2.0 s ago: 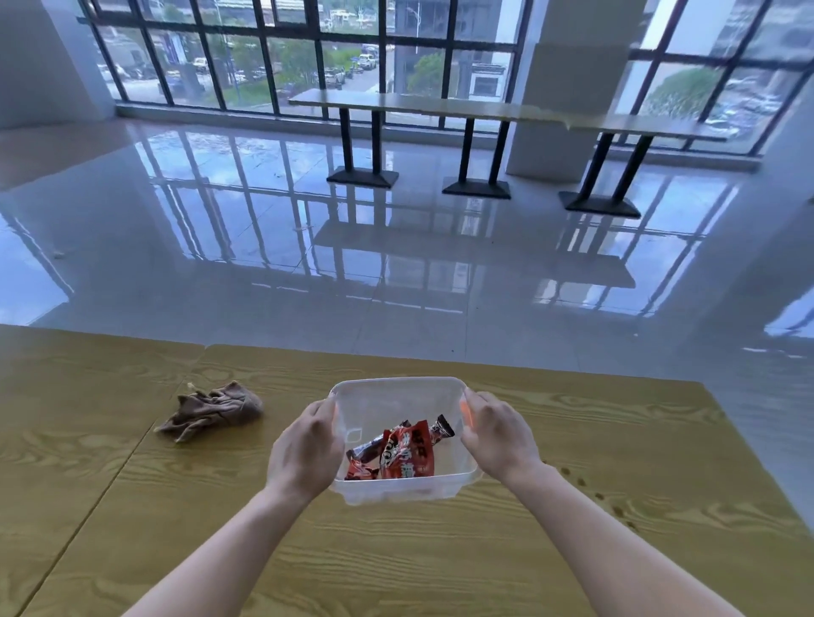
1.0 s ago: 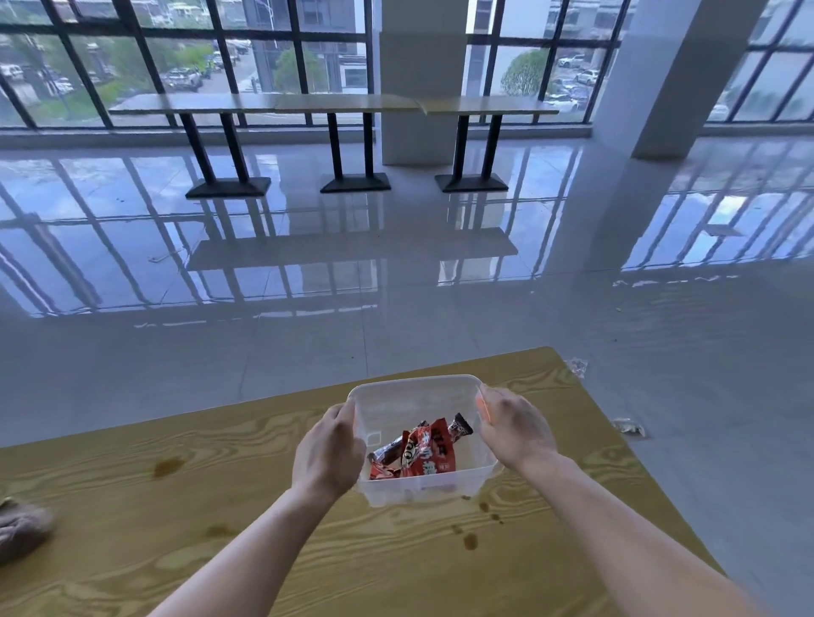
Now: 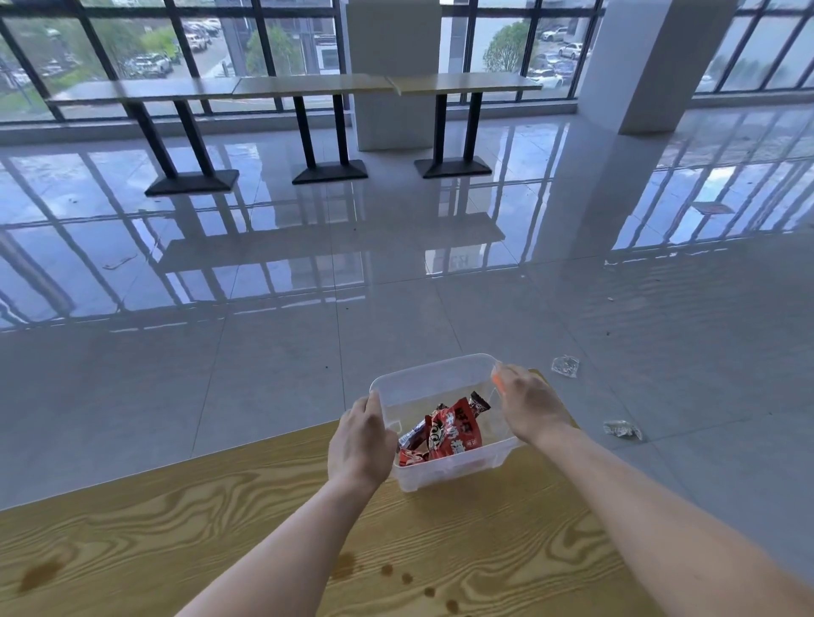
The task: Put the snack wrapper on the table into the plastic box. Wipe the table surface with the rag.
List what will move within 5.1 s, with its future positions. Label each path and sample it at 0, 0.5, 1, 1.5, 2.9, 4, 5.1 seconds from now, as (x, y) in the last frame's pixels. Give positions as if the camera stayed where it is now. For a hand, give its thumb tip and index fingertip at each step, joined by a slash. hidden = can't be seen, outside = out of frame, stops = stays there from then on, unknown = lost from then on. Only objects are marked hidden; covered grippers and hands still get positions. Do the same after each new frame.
left hand: (387, 424)/(376, 386) (397, 419)/(378, 377) (370, 429)/(341, 382) (220, 513)/(173, 447) outside outside outside
right hand: (512, 384)/(500, 374) (510, 386)/(500, 370) (460, 406)/(465, 371) (314, 465)/(322, 408) outside outside outside

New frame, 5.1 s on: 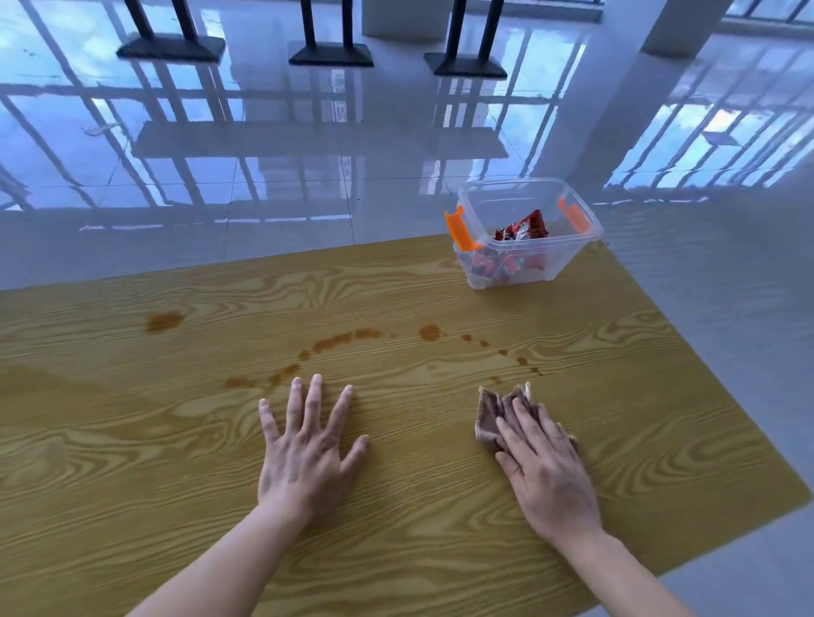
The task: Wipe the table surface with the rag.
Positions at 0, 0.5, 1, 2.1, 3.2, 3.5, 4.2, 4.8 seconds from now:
brown rag: (509, 417) (491, 416) (555, 376) (499, 344) (444, 401) (452, 326) (420, 376) (421, 320)
left hand: (365, 436)/(345, 385) (363, 435)/(344, 384) (363, 436)/(343, 386) (364, 437)/(344, 388) (364, 436)/(343, 389) (362, 437)/(343, 389) (363, 437)/(344, 389) (348, 443)/(333, 396)
right hand: (503, 454)/(504, 422) (489, 453)/(482, 417) (539, 399)/(550, 374) (484, 365)/(486, 338) (442, 438)/(435, 402) (436, 346)/(442, 321) (421, 405)/(414, 374) (408, 341)/(411, 317)

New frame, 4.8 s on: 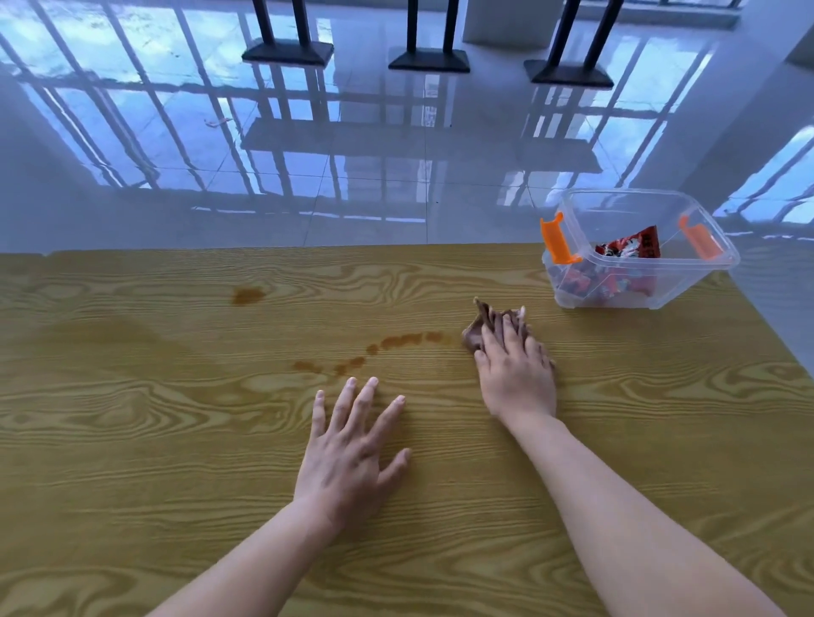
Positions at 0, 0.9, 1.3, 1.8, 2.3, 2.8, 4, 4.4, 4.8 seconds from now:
brown rag: (497, 332) (460, 350) (429, 388) (421, 389) (410, 391) (399, 389) (385, 324) (335, 350) (281, 382)
left hand: (407, 450)/(397, 397) (297, 432)/(262, 380) (298, 432)/(263, 380) (298, 432)/(263, 380) (297, 432)/(261, 379) (298, 431)/(262, 379) (207, 420)/(181, 374) stops
right hand: (482, 352)/(488, 327) (452, 379)/(453, 352) (427, 426)/(423, 391) (416, 428)/(413, 393) (404, 432)/(404, 395) (392, 428)/(390, 394) (361, 343)/(373, 317) (327, 381)/(329, 352) (278, 416)/(277, 384)

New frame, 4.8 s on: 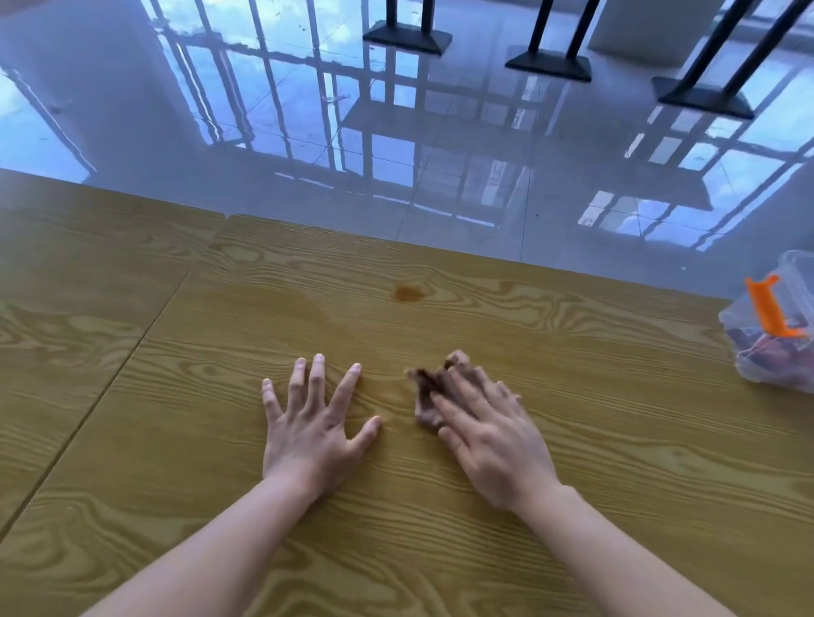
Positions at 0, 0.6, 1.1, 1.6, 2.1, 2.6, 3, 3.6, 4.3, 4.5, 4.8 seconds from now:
brown rag: (446, 392) (444, 344) (417, 356) (386, 339) (356, 334) (331, 304) (352, 267) (269, 262) (257, 323) (276, 330) (236, 316)
left hand: (378, 417)/(354, 364) (318, 363)/(299, 314) (319, 363)/(301, 315) (320, 365)/(300, 317) (317, 367)/(299, 319) (307, 372)/(292, 325) (248, 375)/(238, 327) (246, 376)/(236, 326) (238, 378)/(214, 322) (240, 362)/(224, 307) (248, 341)/(246, 297)
right hand: (445, 427)/(438, 392) (440, 374)/(437, 345) (420, 389)/(413, 359) (389, 368)/(376, 340) (353, 364)/(346, 338) (328, 327)/(321, 303) (326, 280)/(333, 260) (247, 282)/(248, 262) (263, 354)/(252, 309) (295, 372)/(309, 317) (274, 337)/(263, 299)

